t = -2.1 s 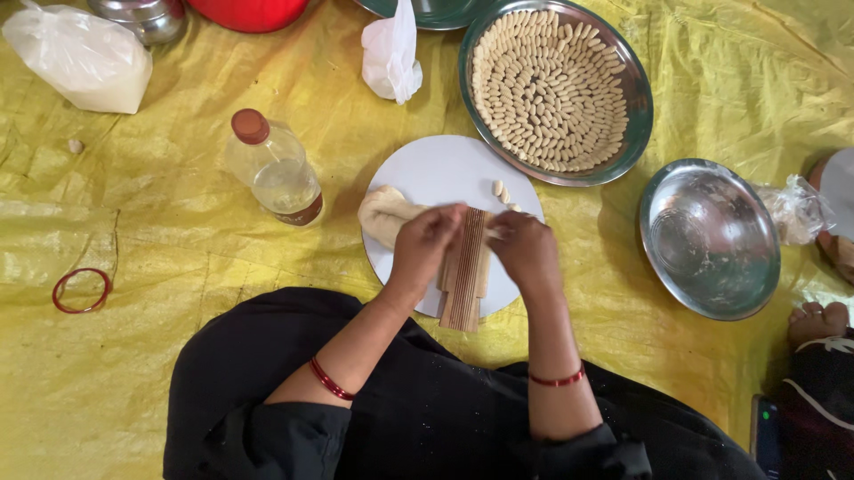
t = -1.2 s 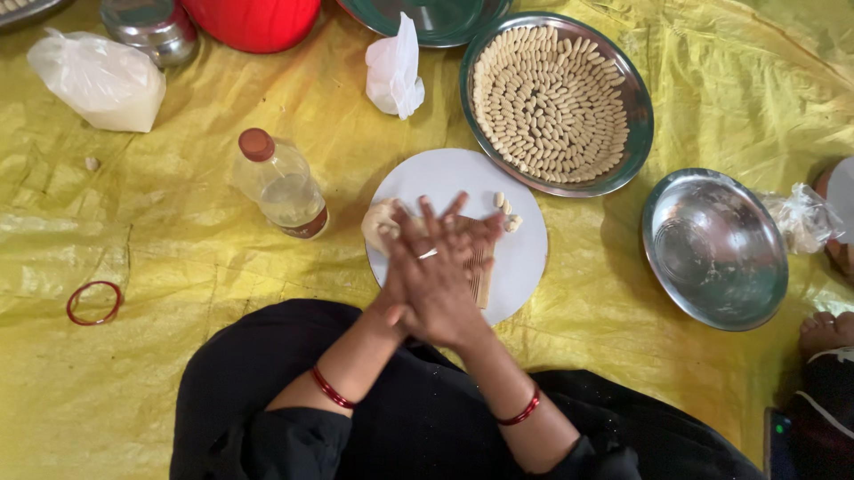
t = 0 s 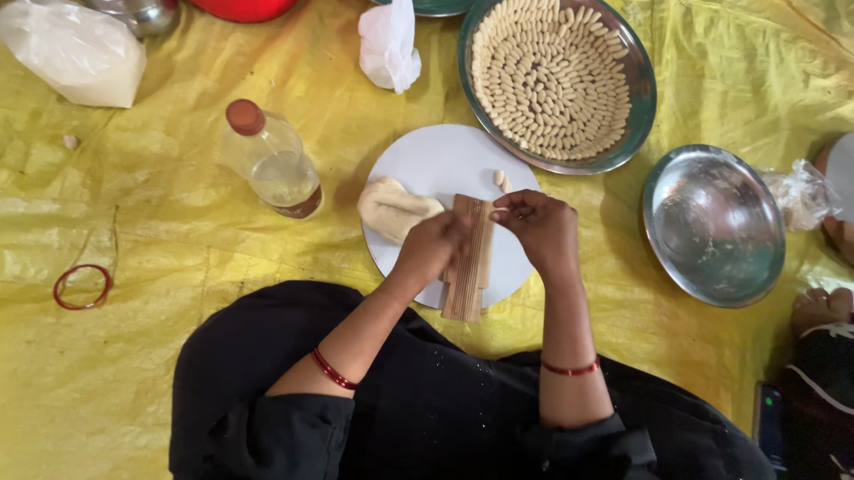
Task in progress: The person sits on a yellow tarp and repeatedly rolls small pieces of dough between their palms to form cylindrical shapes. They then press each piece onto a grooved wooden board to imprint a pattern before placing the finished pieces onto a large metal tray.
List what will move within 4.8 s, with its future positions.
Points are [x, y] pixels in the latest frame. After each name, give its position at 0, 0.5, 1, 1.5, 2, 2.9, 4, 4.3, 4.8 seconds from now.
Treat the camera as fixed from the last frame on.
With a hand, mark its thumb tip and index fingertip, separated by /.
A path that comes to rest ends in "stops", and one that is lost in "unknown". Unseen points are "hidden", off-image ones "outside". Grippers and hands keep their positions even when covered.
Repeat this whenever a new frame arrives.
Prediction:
small dough piece: [500, 209] [479, 223] [488, 212] [473, 186] stops
small dough piece: [524, 197] [524, 197] [524, 197] [524, 197] [527, 204] hidden hidden [431, 249] [486, 237]
left hand: [468, 217]/[472, 230] [459, 274]/[454, 281] [458, 269]/[458, 234] [453, 275]/[455, 244] [472, 269]/[457, 266] [438, 196]/[485, 194] [405, 194]/[469, 207] [384, 181]/[462, 169] [465, 264]/[451, 264]
right hand: [493, 215]/[499, 206] [473, 227]/[490, 206] [494, 196]/[508, 188] [529, 198]/[541, 191] [509, 210]/[530, 201] [423, 255]/[414, 193] [416, 257]/[422, 198] [430, 258]/[431, 228] [472, 245]/[481, 231]

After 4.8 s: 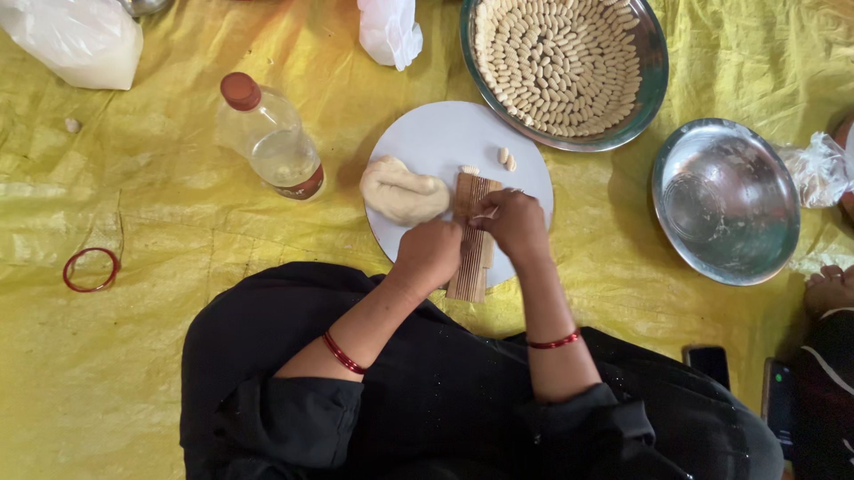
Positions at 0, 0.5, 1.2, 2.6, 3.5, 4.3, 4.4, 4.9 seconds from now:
small dough piece: [484, 217] [475, 195] [471, 201] [482, 104] stops
small dough piece: hidden hidden hidden [522, 196] hidden [425, 220] [448, 197] [476, 203]
left hand: [465, 247]/[451, 247] [450, 252]/[455, 257] [456, 255]/[458, 261] [460, 251]/[460, 253] [429, 182]/[476, 165] [373, 151]/[438, 134] [411, 145]/[449, 135] [458, 255]/[456, 257]
right hand: [472, 227]/[480, 212] [472, 201]/[498, 173] [470, 207]/[477, 172] [510, 202]/[517, 190] [366, 271]/[370, 185] [431, 228]/[431, 206] [462, 202]/[465, 186] [468, 213]/[488, 181]

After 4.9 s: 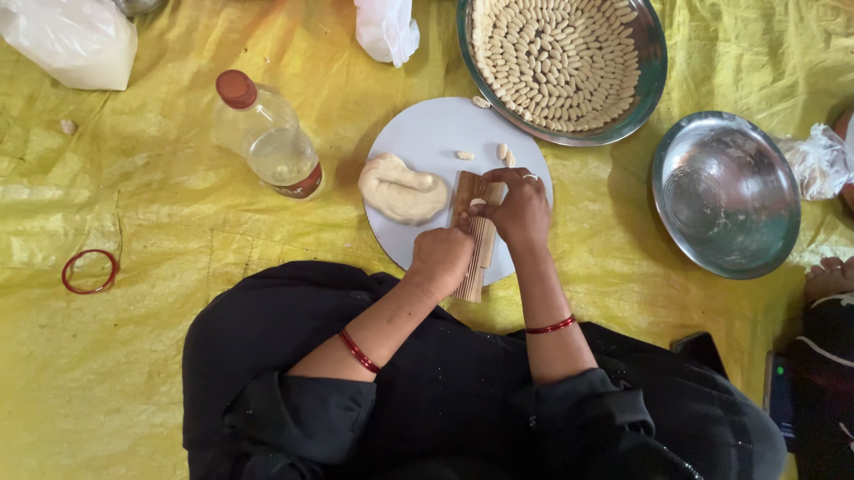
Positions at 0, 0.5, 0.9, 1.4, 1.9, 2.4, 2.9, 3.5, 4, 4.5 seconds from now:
grooved wooden board: [474, 236] [474, 235] [474, 237] [475, 240] [473, 228] [477, 227] [472, 219] stops
small dough piece: [480, 101] [480, 101] [480, 101] [480, 101] [476, 138] hidden hidden hidden hidden hidden
small dough piece: [478, 203] [483, 185] [482, 181] [494, 161] hidden hidden hidden hidden hidden hidden
left hand: [460, 254]/[458, 257] [457, 256]/[459, 260] [459, 256]/[463, 259] [465, 249]/[464, 246] [462, 233]/[461, 213] [468, 247]/[465, 229] [470, 350]/[468, 349] [464, 355]/[468, 350] [472, 350]/[472, 342] [471, 334]/[472, 326]
right hand: [470, 212]/[490, 180] [479, 180]/[497, 165] [493, 194]/[489, 185] [510, 138]/[506, 126] [483, 144]/[473, 140] [592, 283]/[607, 275] unknown

